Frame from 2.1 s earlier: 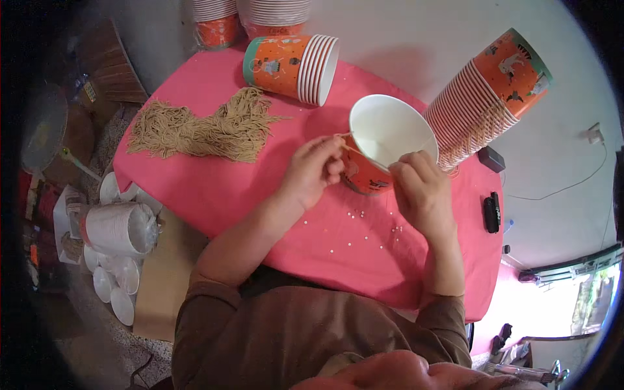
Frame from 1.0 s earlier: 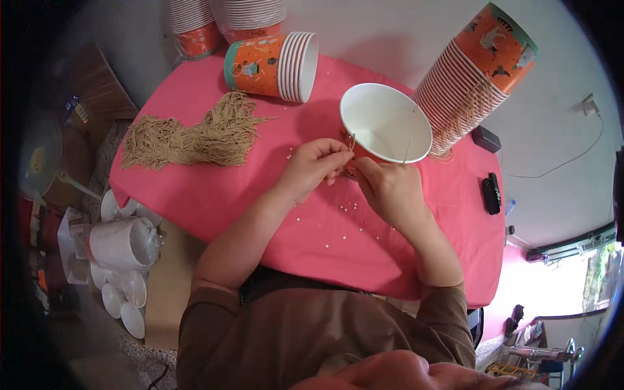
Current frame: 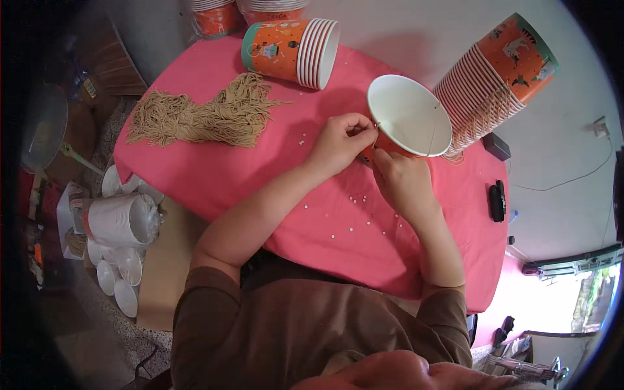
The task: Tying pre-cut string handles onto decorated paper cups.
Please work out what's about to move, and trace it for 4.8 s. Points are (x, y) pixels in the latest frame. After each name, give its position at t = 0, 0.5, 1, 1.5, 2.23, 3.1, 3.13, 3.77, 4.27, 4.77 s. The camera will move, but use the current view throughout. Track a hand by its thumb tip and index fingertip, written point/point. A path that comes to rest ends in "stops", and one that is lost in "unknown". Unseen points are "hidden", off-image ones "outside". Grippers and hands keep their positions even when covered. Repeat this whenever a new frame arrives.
orange decorated paper cup: (407, 121) (401, 116) (400, 115) (399, 115) (396, 114) (400, 120) (400, 119) (399, 147) (569, 63) (527, 57)
tan string handle: (376, 135) (373, 137) (372, 139) (371, 139) (370, 137) (391, 128) (392, 128) (401, 105) (554, 92) (537, 83)
left hand: (375, 132)/(374, 133) (367, 134)/(366, 138) (367, 141)/(368, 139) (366, 136)/(366, 135) (370, 132)/(369, 136) (364, 112)/(375, 102) (363, 111)/(373, 102) (349, 107)/(358, 104) (325, 126)/(332, 124) (322, 134)/(327, 133)
right hand: (383, 167)/(382, 165) (385, 162)/(387, 161) (381, 163)/(378, 157) (380, 165)/(380, 160) (379, 168)/(378, 161) (422, 158)/(421, 146) (426, 158)/(427, 146) (449, 190)/(457, 159) unknown

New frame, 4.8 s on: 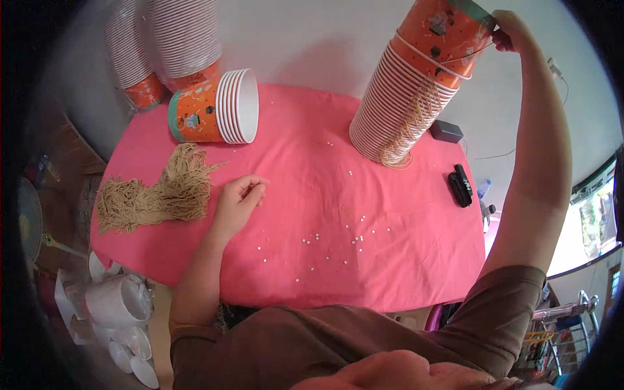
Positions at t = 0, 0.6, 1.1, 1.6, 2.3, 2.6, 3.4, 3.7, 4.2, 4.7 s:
orange decorated paper cup: (447, 35) (439, 40) stops
tan string handle: (466, 56) (460, 60) (458, 69) hidden hidden hidden hidden hidden hidden hidden
orange decorated paper cup: (248, 106) (248, 106) (248, 106) (248, 106) (247, 104) (255, 108) (271, 106) (296, 157) (307, 163) (303, 164)
left hand: (260, 187)/(265, 185) (265, 195)/(269, 190) (269, 192)/(274, 187) (265, 192)/(268, 186) (234, 166)/(227, 133) (234, 171)/(227, 135) (241, 165)/(231, 128) (232, 164)/(224, 135) (204, 206)/(201, 202) (212, 185)/(209, 182)
right hand: (487, 13)/(491, 25) (479, 18)/(485, 33) (497, 33)/(486, 49) (367, 151)/(371, 151) (233, 136)/(237, 139) (241, 139)/(242, 133) (263, 143)/(261, 135) (277, 192)/(286, 179) (281, 202)/(296, 194) (284, 200)/(296, 195)

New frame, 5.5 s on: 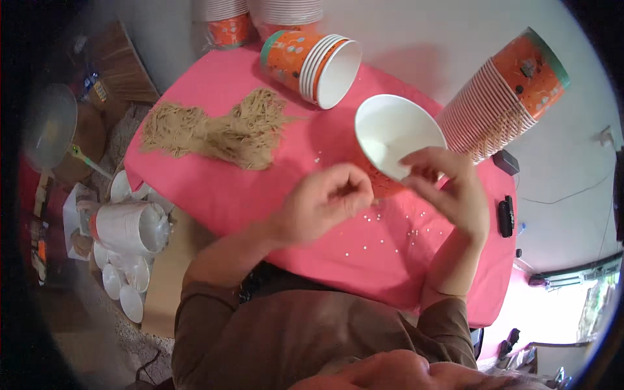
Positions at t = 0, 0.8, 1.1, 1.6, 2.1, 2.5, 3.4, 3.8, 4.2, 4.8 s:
orange decorated paper cup: (396, 144) (396, 144) (396, 144) (400, 137) stops
tan string handle: (375, 200) (328, 204) (334, 182) (362, 125) (387, 129) (393, 128) (389, 130) (377, 130) (363, 153) (374, 149)
left hand: (364, 195)/(363, 192) (327, 202)/(330, 188) (327, 187)/(327, 186) (350, 123)/(350, 117) (377, 129)/(376, 125) (384, 129)/(382, 124) (379, 131)/(376, 127) (367, 133)/(365, 129) (357, 159)/(353, 156) (364, 155)/(361, 152)
right hand: (406, 188)/(406, 166) (345, 208)/(351, 204) (353, 179)/(366, 167) (421, 175)/(420, 154) (399, 161)/(387, 146) (405, 162)/(396, 151) (391, 157)/(397, 154) (393, 158)/(392, 150) (388, 153)/(383, 144) (387, 148)/(379, 147)

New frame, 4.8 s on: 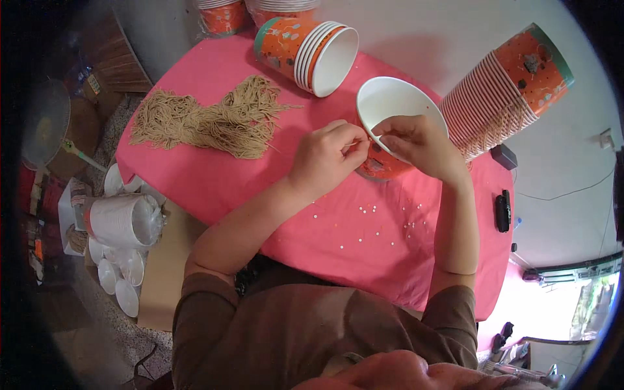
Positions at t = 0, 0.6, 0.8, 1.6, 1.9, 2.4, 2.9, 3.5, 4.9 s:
tan string handle: (373, 138) (398, 127) (406, 136) (376, 135) (390, 136) (384, 163) (364, 172) (350, 190) (350, 168)
left hand: (363, 144)/(359, 141) (354, 148)/(352, 141) (333, 150)/(336, 145) (354, 130)/(355, 126) (381, 137)/(382, 134) (369, 138)/(374, 144) (365, 136)/(369, 137) (367, 147)/(368, 143) (360, 137)/(365, 134)
right hand: (387, 138)/(378, 136) (443, 127)/(443, 120) (505, 138)/(509, 138) (420, 146)/(419, 140) (404, 138)/(404, 137) (393, 143)/(395, 133) (397, 144)/(398, 138) (380, 139)/(382, 141) (386, 142)/(392, 137)

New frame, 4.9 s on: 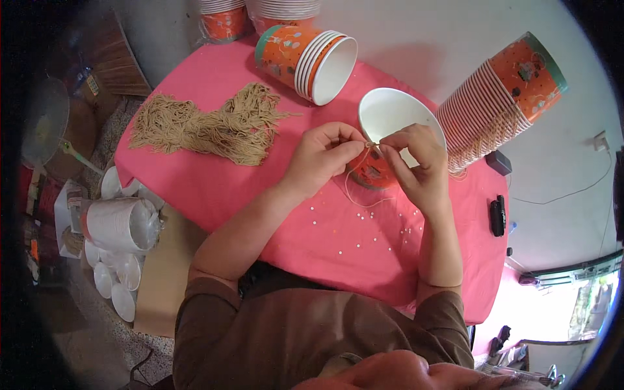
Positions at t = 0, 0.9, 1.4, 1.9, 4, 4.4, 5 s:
tan string handle: (349, 175) (345, 178) (357, 166) (354, 171) (338, 185) (337, 187) (334, 195)
left hand: (359, 145)/(363, 142) (354, 138)/(356, 138) (354, 150)/(356, 149) (346, 167)/(348, 168) (367, 143)/(361, 145) (368, 148)/(366, 146) (371, 143)/(370, 144)
right hand: (385, 150)/(390, 146) (373, 171)/(379, 160) (351, 188)/(352, 171) (344, 189)/(352, 195) (327, 225)/(336, 224) (330, 219)/(336, 216) (329, 222)/(337, 223)

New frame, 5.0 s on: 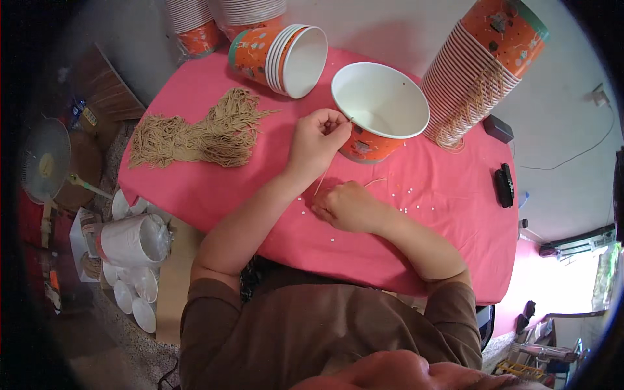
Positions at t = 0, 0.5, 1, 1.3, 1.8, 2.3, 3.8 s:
orange decorated paper cup: (377, 112) (379, 108) (384, 101) (382, 106) (349, 113) (349, 113) (369, 109)
tan string handle: (320, 183) (320, 181) (356, 138) (427, 98) (383, 92) (394, 89) (357, 98)
left hand: (348, 125)/(347, 126) (350, 118)/(349, 121) (351, 151)/(354, 140) (362, 123)/(357, 111) (352, 124)/(364, 130) (358, 157)/(370, 165) (347, 153)/(346, 143)
right hand: (321, 211)/(330, 211) (322, 216)/(329, 215) (379, 160)/(378, 172) (473, 111)/(454, 123) (423, 93)/(403, 111) (433, 81)/(413, 93) (388, 137)/(389, 133)

